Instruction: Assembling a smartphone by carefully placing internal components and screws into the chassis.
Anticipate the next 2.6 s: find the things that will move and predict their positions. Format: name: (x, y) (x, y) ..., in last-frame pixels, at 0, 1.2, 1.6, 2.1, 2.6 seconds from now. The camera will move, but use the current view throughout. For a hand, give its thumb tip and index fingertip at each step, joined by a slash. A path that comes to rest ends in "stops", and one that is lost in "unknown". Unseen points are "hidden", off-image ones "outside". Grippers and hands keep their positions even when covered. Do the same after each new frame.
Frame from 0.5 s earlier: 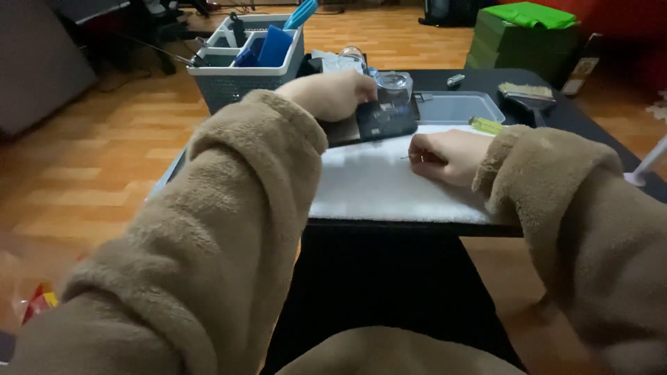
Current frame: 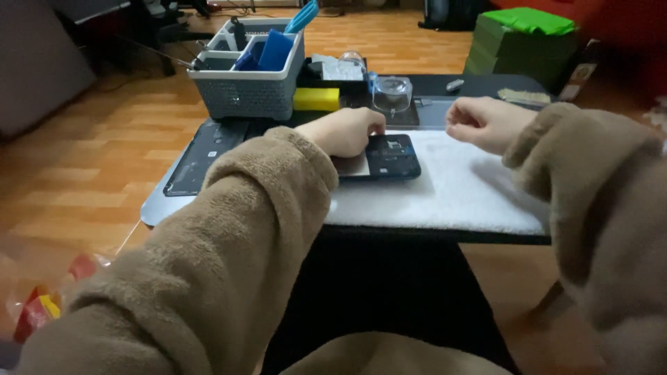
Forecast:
opened black smartphone chassis: (357, 158) (376, 167) stops
tiny thin metal part: hidden hidden hidden (408, 89) (399, 113)
left hand: (368, 135)/(385, 135) (382, 140)/(404, 143) (390, 139)/(402, 131) (391, 138)/(403, 132) (397, 136)/(397, 123)
right hand: (452, 133)/(453, 133) (402, 99)/(397, 92) (397, 99)/(402, 89) (404, 100)/(409, 92) (401, 119)/(402, 127)

